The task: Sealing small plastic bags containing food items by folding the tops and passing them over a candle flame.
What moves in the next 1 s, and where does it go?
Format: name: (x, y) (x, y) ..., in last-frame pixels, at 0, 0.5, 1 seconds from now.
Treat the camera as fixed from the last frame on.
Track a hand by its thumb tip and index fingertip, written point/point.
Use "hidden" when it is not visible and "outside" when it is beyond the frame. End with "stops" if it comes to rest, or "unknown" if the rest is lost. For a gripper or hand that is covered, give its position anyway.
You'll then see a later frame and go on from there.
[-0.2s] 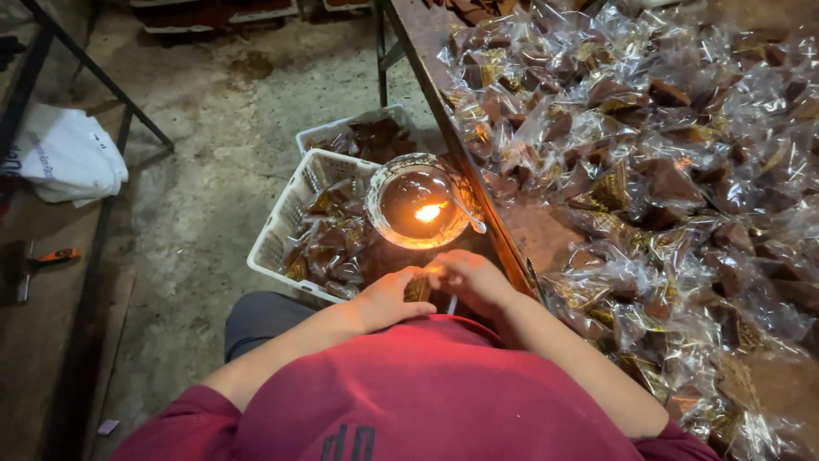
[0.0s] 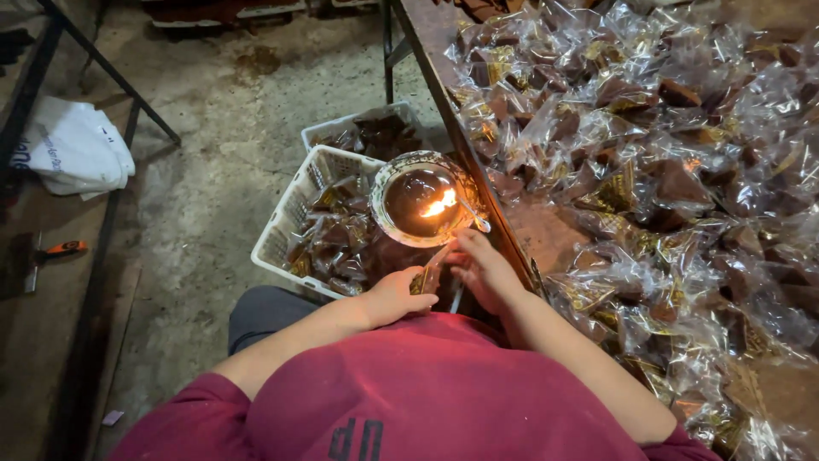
left hand: (440, 304)/(430, 281) (421, 251)/(428, 263) (434, 274)/(435, 278)
right hand: (458, 236)/(454, 234) (469, 226)/(461, 226) (434, 248)/(430, 250)

